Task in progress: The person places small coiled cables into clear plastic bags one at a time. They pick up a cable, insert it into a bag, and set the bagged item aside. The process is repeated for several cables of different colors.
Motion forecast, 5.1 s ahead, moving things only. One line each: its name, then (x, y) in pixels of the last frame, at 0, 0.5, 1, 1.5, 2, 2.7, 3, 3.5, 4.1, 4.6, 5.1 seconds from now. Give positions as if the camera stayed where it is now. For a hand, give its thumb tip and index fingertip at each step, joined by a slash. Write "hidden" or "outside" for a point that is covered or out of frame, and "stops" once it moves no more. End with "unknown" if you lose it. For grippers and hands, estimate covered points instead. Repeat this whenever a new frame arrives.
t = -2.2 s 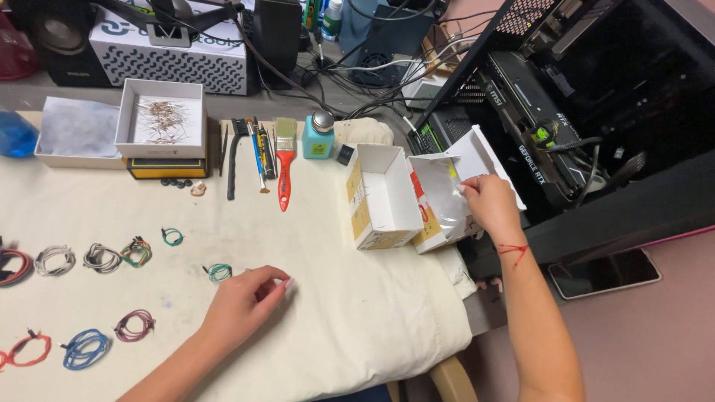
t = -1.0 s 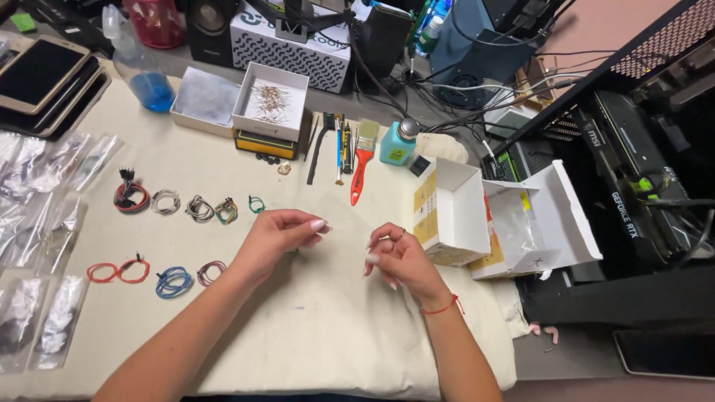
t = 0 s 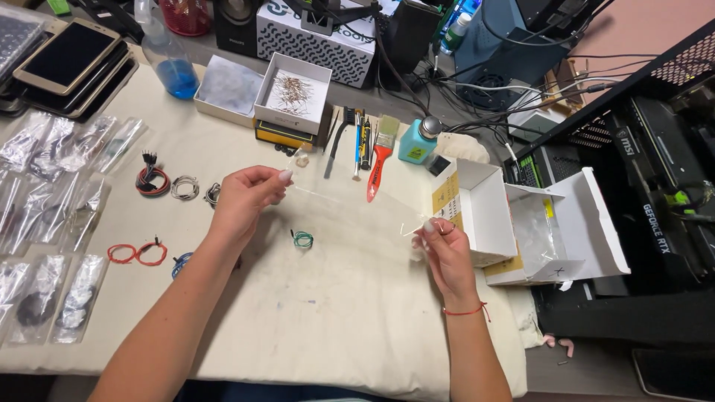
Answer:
clear plastic bag: (355, 221) (363, 209) (360, 194) (362, 191) (332, 172) (341, 186) (337, 190) (311, 182) (308, 183) (285, 190) (380, 209)
green coiled cable: (302, 240) (302, 240) (302, 240) (302, 240) (302, 240) (304, 243) (302, 250) (274, 197) (281, 204) (286, 211) (430, 204)
small green coiled cable: (274, 197) (274, 197) (274, 197) (274, 197) hidden hidden hidden hidden hidden (286, 211) (430, 204)
left hand: (288, 176)/(286, 175) (358, 243)/(354, 233) (353, 253)/(355, 237) (337, 234)/(342, 237) (291, 190)/(304, 188) (296, 214)/(308, 210) (290, 202)/(303, 195) (266, 175)/(276, 163) (265, 172)/(275, 163) (262, 168)/(260, 164) (355, 207)/(378, 178)
right hand: (427, 224)/(426, 229) (401, 220)/(404, 228) (373, 226)/(378, 243) (368, 229)/(368, 245) (312, 253)/(318, 238) (304, 254)/(308, 233) (304, 251)/(306, 242) (277, 195)/(277, 188) (262, 197)/(274, 192) (280, 223)/(280, 209) (413, 207)/(432, 203)

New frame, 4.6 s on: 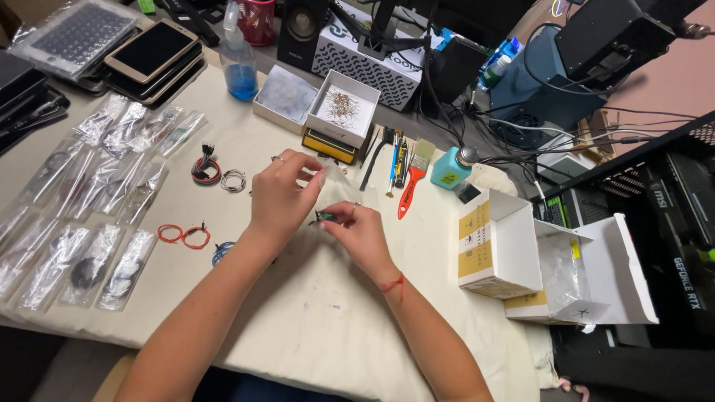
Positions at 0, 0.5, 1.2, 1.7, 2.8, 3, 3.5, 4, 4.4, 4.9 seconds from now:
clear plastic bag: (335, 195) (429, 224) (426, 265) (425, 270) (431, 251) (447, 232) (503, 190) (502, 182) (471, 180) (477, 127)
green coiled cable: (326, 217) (488, 227) (436, 239) hidden (427, 246) (448, 234) (467, 213) (439, 223) (409, 230) (440, 205)
small green coiled cable: (326, 217) (490, 228) hidden hidden (430, 246) (450, 234) (469, 213) (434, 223) (410, 230) (442, 204)
left hand: (317, 172)/(317, 169) (405, 219)/(431, 195) (427, 236)/(442, 229) (437, 234)/(459, 229) (446, 208)/(447, 211) (454, 200)/(453, 203) (431, 158)/(447, 156) (452, 209)/(448, 162) (416, 216)/(421, 212) (435, 176)/(418, 156)
right hand: (321, 227)/(322, 214) (467, 225)/(487, 223) (441, 241)/(438, 243) (441, 252)/(432, 248) (515, 260)/(515, 265) (511, 283)/(499, 202) (516, 203)/(514, 201) (523, 202)/(508, 196) (528, 186)/(515, 173) (475, 184)/(457, 195)

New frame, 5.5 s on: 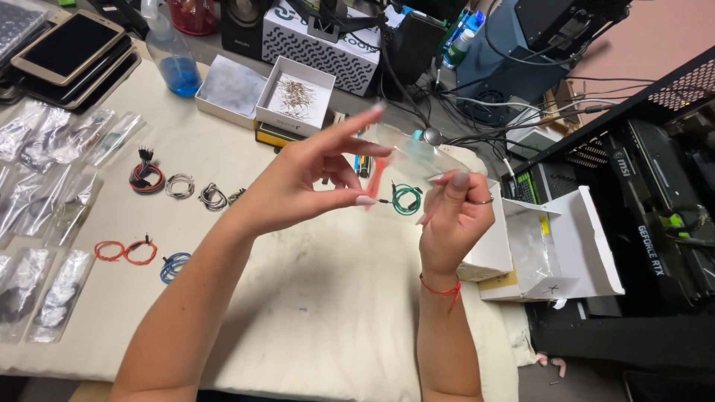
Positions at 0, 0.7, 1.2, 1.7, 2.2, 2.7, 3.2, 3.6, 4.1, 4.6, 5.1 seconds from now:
clear plastic bag: (411, 173) (390, 167) (397, 165) (401, 167) (405, 180) (407, 192) (397, 190) (385, 192) (385, 203) (385, 207) (389, 208)
green coiled cable: (406, 200) (387, 192) (388, 189) (399, 176) (404, 183) (411, 185) (402, 184) (392, 183) (392, 179) (396, 184) (395, 184)
left hand: (370, 202)/(379, 110) (378, 182)/(380, 175) (371, 166)/(375, 160) (369, 164)/(376, 162) (371, 167)/(374, 169) (378, 178)/(363, 183) (393, 211)/(376, 127) (384, 200)/(390, 170) (377, 189)/(386, 173) (382, 191)/(389, 181) (381, 189)/(388, 180)
right hand: (463, 176)/(439, 188) (389, 189)/(395, 183) (407, 181)/(408, 186) (423, 181)/(419, 181) (440, 183)/(434, 191) (456, 187)/(451, 189) (445, 181)/(441, 184) (434, 177)/(445, 183) (401, 194)/(419, 198) (410, 191)/(411, 182) (407, 192)/(411, 186)

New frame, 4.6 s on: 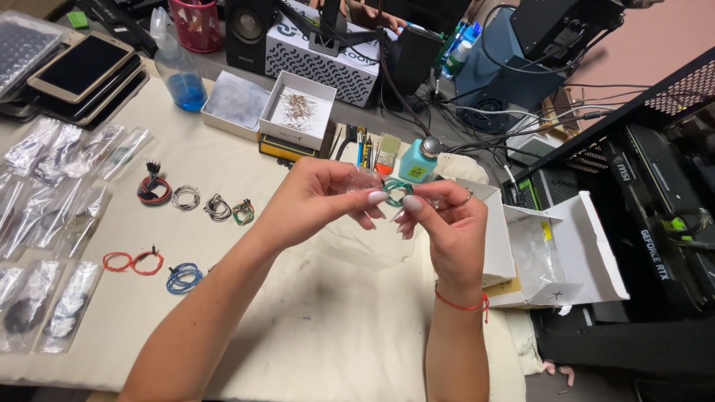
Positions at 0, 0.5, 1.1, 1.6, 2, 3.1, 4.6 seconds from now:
clear plastic bag: (385, 214) (390, 215) (388, 215) (387, 216) (389, 214) (384, 217) (383, 190)
left hand: (382, 199)/(389, 189) (381, 196)/(388, 188) (382, 194)/(385, 191) (379, 186)/(384, 190) (379, 191)/(387, 185) (366, 183)/(382, 178) (383, 206)/(385, 152)
right hand: (410, 199)/(411, 189) (407, 200)/(411, 194) (405, 201)/(407, 198) (404, 202)/(406, 199) (409, 197)/(410, 192) (416, 213)/(415, 202) (388, 201)/(404, 169)

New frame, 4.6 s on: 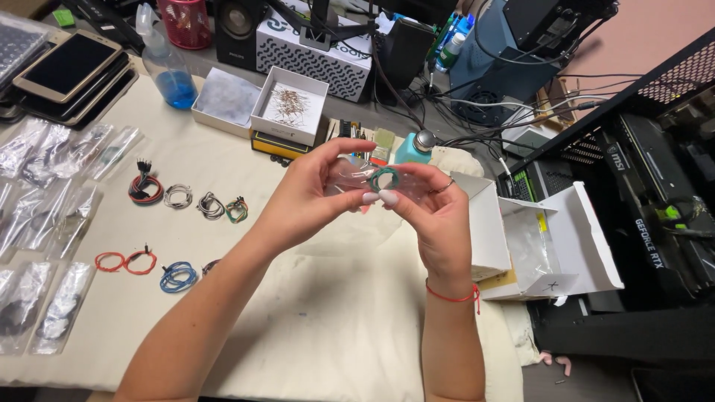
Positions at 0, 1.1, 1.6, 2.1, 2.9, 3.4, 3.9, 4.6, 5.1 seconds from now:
clear plastic bag: (374, 184) (375, 194) (383, 195) (385, 195) (382, 188) (381, 180) (383, 184) (381, 175) (380, 175)
green coiled cable: (384, 179) (384, 181) (387, 190) (383, 193) (383, 184) (382, 173) stops
left hand: (374, 200)/(375, 145) (366, 189)/(378, 179) (344, 171)/(375, 176) (371, 196)/(371, 171) (370, 193)/(372, 168) (360, 174)/(370, 162) (339, 163)/(365, 161) (361, 180)/(359, 148) (360, 180)/(355, 162)
right hand: (379, 195)/(395, 163) (397, 195)/(402, 190) (422, 203)/(411, 195) (418, 201)/(417, 181) (398, 197)/(403, 178) (406, 180)/(405, 166) (429, 175)/(419, 168) (403, 182)/(408, 172) (417, 173)/(413, 183)

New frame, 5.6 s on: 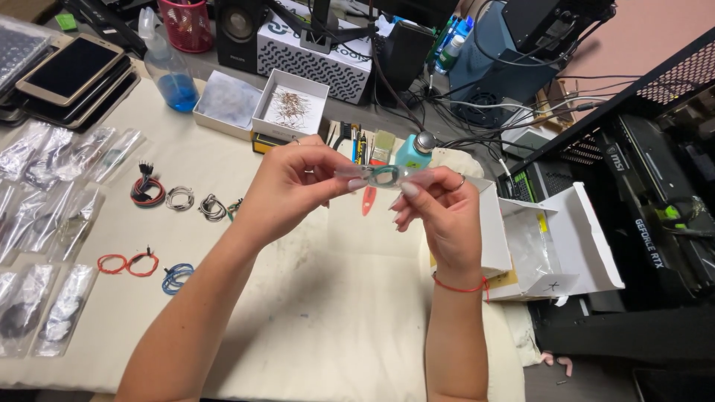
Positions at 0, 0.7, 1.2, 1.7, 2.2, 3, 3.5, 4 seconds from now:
clear plastic bag: (383, 181) (388, 196) (382, 182) (379, 180) (379, 183) (330, 183) (183, 204) (106, 150)
green coiled cable: (383, 175) (386, 180) (382, 175) (379, 176) (378, 181) (332, 181) (182, 202) (108, 150)
left hand: (360, 185)/(359, 171) (334, 158)/(368, 159) (363, 185)/(364, 151) (357, 189)/(364, 170) (342, 174)/(366, 167) (318, 196)/(313, 181) (154, 217)/(135, 217) (85, 172)/(75, 172)
right hand: (410, 186)/(410, 182) (455, 193)/(422, 179) (400, 193)/(409, 176) (404, 187)/(411, 171) (414, 179)/(410, 176) (355, 181)/(367, 165) (208, 197)/(217, 193) (138, 136)/(148, 135)

